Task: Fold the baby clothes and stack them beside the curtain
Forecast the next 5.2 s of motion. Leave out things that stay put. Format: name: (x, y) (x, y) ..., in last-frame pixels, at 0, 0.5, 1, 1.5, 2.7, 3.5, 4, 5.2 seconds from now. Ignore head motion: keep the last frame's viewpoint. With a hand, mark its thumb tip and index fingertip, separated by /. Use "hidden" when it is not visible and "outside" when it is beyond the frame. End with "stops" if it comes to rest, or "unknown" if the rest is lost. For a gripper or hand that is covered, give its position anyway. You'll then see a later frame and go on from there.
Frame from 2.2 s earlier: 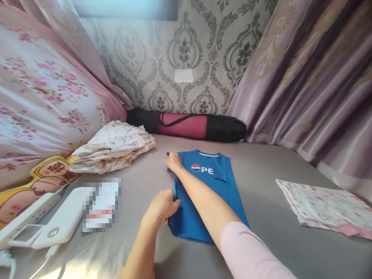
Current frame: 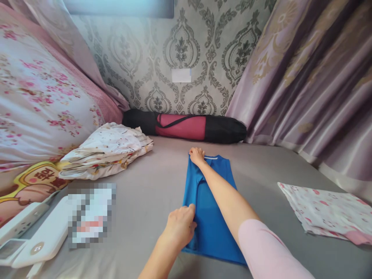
left hand: (192, 225)/(194, 220) (196, 220)/(195, 220) (194, 225)/(195, 222) (197, 228)/(197, 226) (182, 190)/(179, 197) (176, 188)/(174, 192) (178, 188)/(175, 193) (212, 256)/(204, 218)
right hand: (191, 153)/(189, 154) (195, 150)/(191, 150) (185, 163)/(188, 156) (192, 164)/(198, 158) (195, 245)/(192, 246) (181, 184)/(188, 173) (177, 209)/(181, 190) (228, 254)/(226, 222)

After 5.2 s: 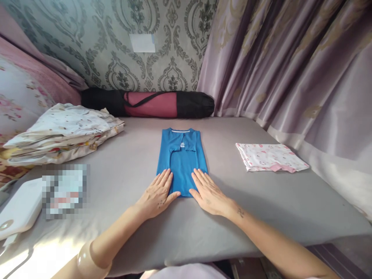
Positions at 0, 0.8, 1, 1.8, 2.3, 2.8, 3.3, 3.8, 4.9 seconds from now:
blue baby T-shirt: (182, 160) (183, 163) (183, 163) (182, 152) stops
left hand: (179, 196)/(175, 175) (155, 192)/(171, 186) (154, 187)/(169, 181) (164, 158)/(161, 159) (162, 159)/(161, 154) (178, 170)/(178, 159) (169, 169)/(167, 158) (164, 167)/(163, 159) (151, 165)/(156, 158)
right hand: (191, 192)/(192, 174) (218, 190)/(200, 183) (215, 186)/(199, 176) (205, 161)/(203, 155) (209, 162)/(204, 156) (192, 170)/(190, 158) (191, 168)/(189, 156) (177, 170)/(176, 157) (156, 163)/(156, 153)

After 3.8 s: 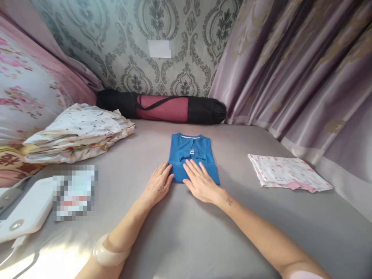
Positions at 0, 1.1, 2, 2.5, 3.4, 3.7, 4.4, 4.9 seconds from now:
blue baby T-shirt: (193, 158) (193, 158) (193, 158) (193, 158) (193, 156) (195, 157) (197, 180) (193, 171)
left hand: (173, 175)/(172, 166) (160, 171)/(165, 164) (179, 183)/(181, 170) (180, 184)/(180, 171) (173, 176)/(181, 167) (172, 174)/(178, 169) (171, 183)/(168, 187) (178, 153)/(176, 156)
right hand: (187, 179)/(186, 165) (165, 170)/(166, 159) (193, 157)/(197, 149) (202, 166)/(205, 155) (217, 175)/(203, 165) (221, 176)/(204, 167) (223, 192)/(230, 195) (216, 160)/(216, 166)

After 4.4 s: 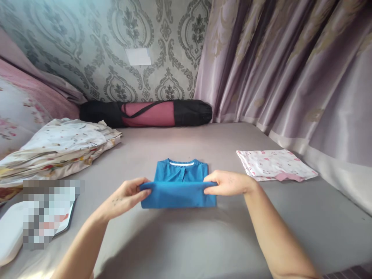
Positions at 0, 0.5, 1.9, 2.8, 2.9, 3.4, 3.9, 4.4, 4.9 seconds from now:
blue baby T-shirt: (180, 184) (182, 174) stops
left hand: (152, 191)/(151, 195) (164, 159)/(162, 161) (157, 188)/(147, 191) (181, 173)/(177, 163) (181, 173)/(175, 162) (175, 173)/(167, 162) (173, 174)/(167, 163) (158, 166)/(163, 161) (151, 166)/(156, 160)
right hand: (207, 194)/(213, 196) (203, 161)/(204, 166) (206, 191)/(215, 194) (184, 175)/(183, 163) (185, 173)/(186, 162) (191, 169)/(194, 159) (191, 172)/(194, 161) (173, 171)/(176, 161) (169, 168)/(173, 160)

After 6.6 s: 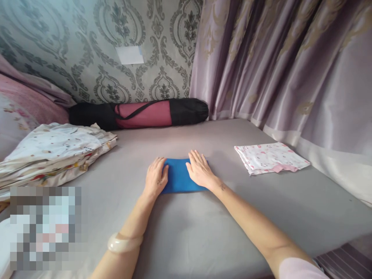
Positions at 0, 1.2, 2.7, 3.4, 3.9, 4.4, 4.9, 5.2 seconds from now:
left hand: (167, 167)/(168, 159) (164, 163)/(161, 166) (166, 181)/(160, 185) (178, 184)/(182, 183) (176, 188)/(181, 188) (167, 191)/(176, 188) (149, 186)/(155, 181) (148, 187)/(155, 182)
right hand: (187, 163)/(188, 153) (203, 160)/(205, 161) (209, 174)/(207, 177) (189, 165)/(187, 154) (186, 167)/(186, 158) (171, 171)/(171, 161) (162, 168)/(163, 158) (157, 172)/(161, 161)

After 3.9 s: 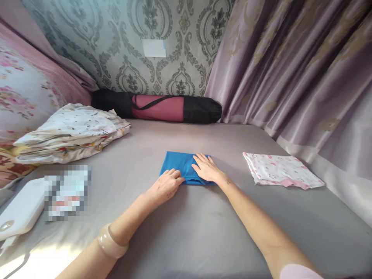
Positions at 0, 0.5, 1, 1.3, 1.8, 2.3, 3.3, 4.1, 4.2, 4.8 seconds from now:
left hand: (179, 182)/(184, 183) (171, 183)/(180, 182) (154, 175)/(161, 172) (154, 176)/(160, 172) (151, 176)/(156, 170) (169, 170)/(172, 162) (183, 166)/(180, 157) (175, 169)/(171, 159) (175, 168)/(169, 158) unknown
right hand: (192, 164)/(192, 155) (177, 165)/(178, 156) (169, 161)/(171, 152) (164, 164)/(168, 154) (157, 168)/(160, 159) (191, 165)/(191, 155) (193, 167)/(193, 157) (200, 169)/(201, 159) (202, 168)/(203, 159) (209, 167)/(213, 175)

